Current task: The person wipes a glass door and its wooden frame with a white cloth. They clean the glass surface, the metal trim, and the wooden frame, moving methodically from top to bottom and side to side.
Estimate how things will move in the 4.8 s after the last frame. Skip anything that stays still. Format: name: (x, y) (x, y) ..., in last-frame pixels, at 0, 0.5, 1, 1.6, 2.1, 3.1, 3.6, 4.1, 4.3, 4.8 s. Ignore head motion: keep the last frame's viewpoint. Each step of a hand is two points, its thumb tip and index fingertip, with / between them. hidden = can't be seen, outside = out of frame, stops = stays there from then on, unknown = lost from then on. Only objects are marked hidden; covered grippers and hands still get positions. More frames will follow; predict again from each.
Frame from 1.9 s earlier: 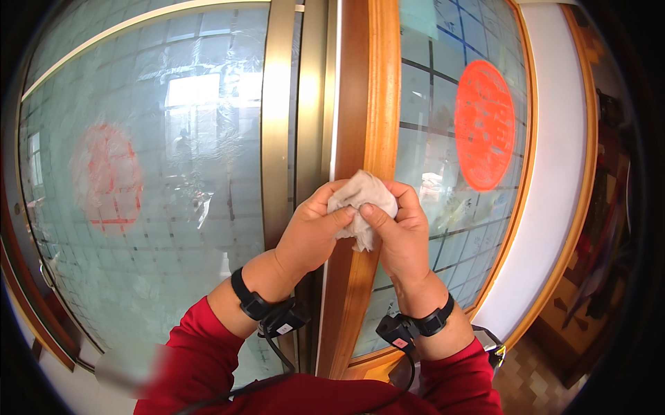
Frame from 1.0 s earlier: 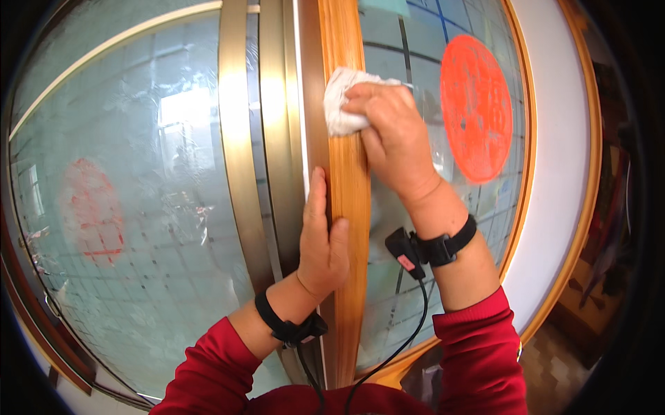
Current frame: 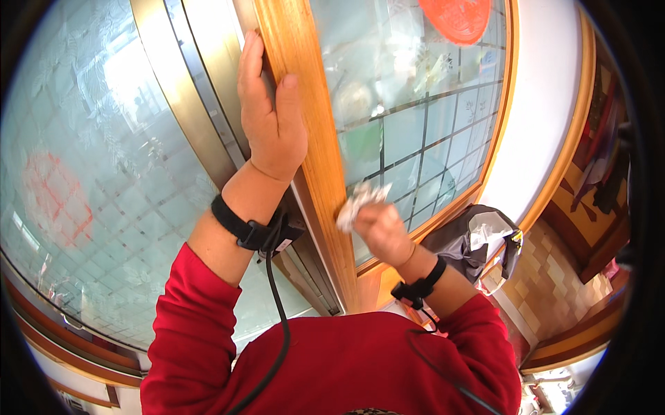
white cloth: (359, 203) (441, 42) (419, 37) (436, 1) outside outside hidden (311, 33) (340, 122) outside
left hand: (286, 79)/(257, 42) (279, 91)/(248, 49) (269, 95)/(241, 54) (271, 95)/(243, 55) (270, 97)/(243, 56) (285, 99)/(250, 56) (278, 103)/(242, 59) (270, 99)/(236, 60) (290, 98)/(232, 61) (292, 102)/(234, 64)
right hand: (362, 228)/(355, 225) (437, 56)/(439, 50) (408, 62)/(406, 52) (446, 5)/outside outside outside unknown

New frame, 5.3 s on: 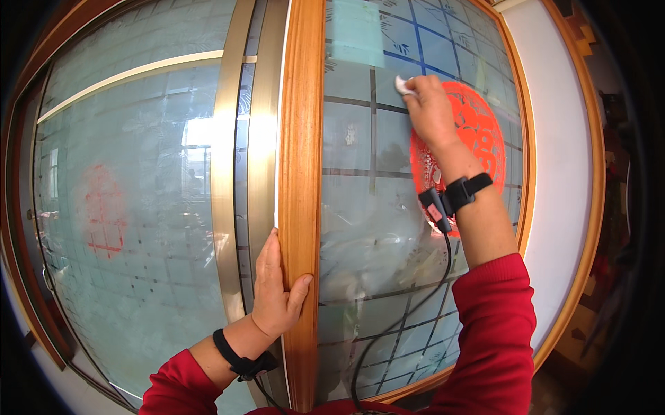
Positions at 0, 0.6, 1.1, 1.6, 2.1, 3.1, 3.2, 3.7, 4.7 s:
white cloth: (404, 86) (398, 64) (427, 45) (444, 43) (440, 33) (438, 34) (438, 34) (365, 51) (418, 51)
right hand: (409, 94)/(410, 84) (401, 69)/(404, 65) (427, 46)/(433, 49) (440, 38)/(443, 38) (436, 24)/(440, 28) (429, 29)/(423, 29) (430, 29)/(425, 30) (383, 61)/(375, 53) (425, 59)/(418, 52)

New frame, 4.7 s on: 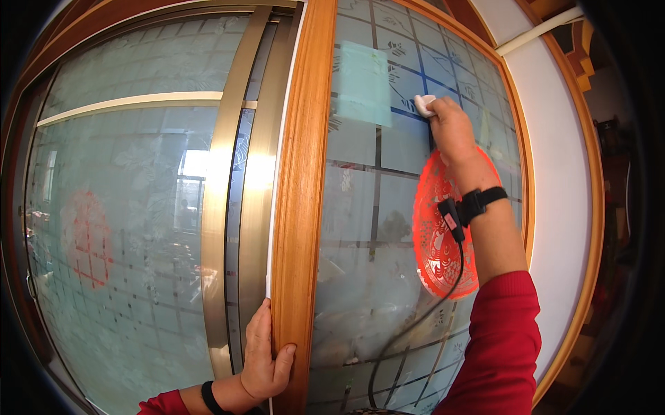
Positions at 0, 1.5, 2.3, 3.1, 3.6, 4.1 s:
white cloth: (424, 105) (426, 104) (428, 110) (425, 115) (424, 110) (410, 112)
right hand: (430, 114)/(423, 106) (432, 104)/(430, 100) (424, 108)/(430, 108) (423, 109)/(428, 109) (421, 103)/(426, 105) (413, 103)/(421, 105)

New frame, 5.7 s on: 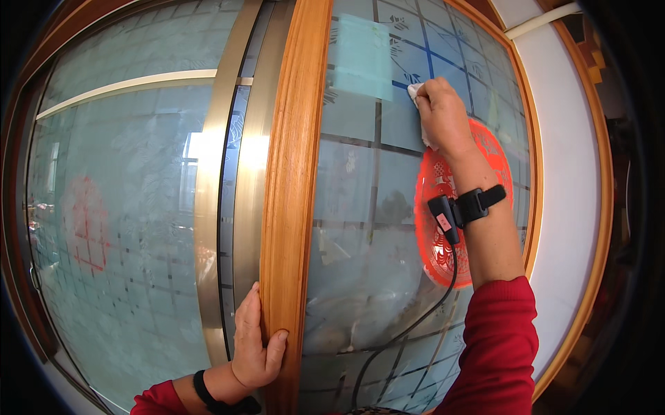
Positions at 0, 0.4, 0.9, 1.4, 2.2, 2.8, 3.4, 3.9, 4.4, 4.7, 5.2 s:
white cloth: (418, 99) (422, 99) (429, 109) (432, 109) (439, 116) (434, 117) (432, 94) (426, 98) (450, 107) (446, 106) (431, 103)
right hand: (425, 91)/(425, 93) (427, 90)/(429, 91) (432, 101)/(434, 103) (436, 98)/(439, 102) (441, 120)/(444, 121) (438, 120)/(441, 121) (423, 74)/(430, 78) (421, 80)/(429, 85) (436, 85)/(443, 90) (433, 83)/(438, 88) (430, 80)/(436, 84)

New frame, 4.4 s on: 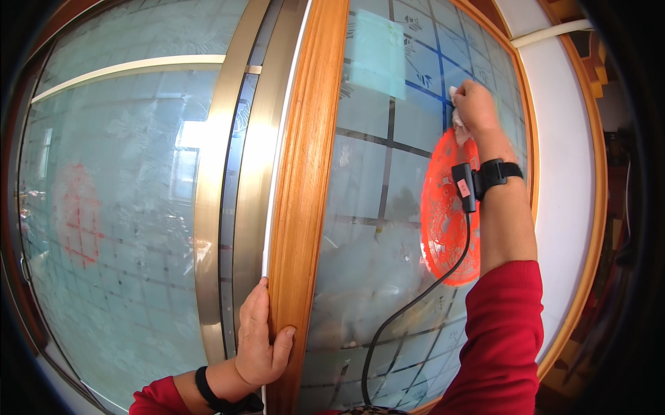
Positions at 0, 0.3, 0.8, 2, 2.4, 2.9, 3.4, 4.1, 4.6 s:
white cloth: (456, 110) (452, 108) (438, 104) (436, 115) (440, 113) (443, 99) (448, 94) (440, 92) (445, 69)
right hand: (444, 88)/(450, 92) (441, 85)/(445, 90) (439, 82)/(444, 86) (436, 88)/(438, 92) (439, 87)/(442, 89) (443, 75)/(445, 79) (445, 77)/(449, 80) (435, 67)/(439, 70) (446, 67)/(449, 64)

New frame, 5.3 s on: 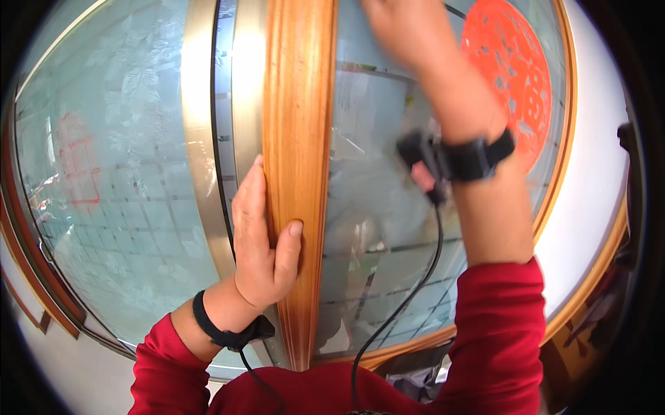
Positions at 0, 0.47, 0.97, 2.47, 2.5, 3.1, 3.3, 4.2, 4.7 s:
white cloth: (428, 92) (350, 258) outside (370, 199) (359, 227) (361, 282) (373, 208) (294, 165) (305, 340)
right hand: outside (363, 275)/(338, 270) outside (366, 223)/(350, 206) (361, 242)/(342, 228) (363, 296)/(345, 285) (377, 243)/(361, 223) (311, 216)/(281, 195) (311, 357)/(293, 348)

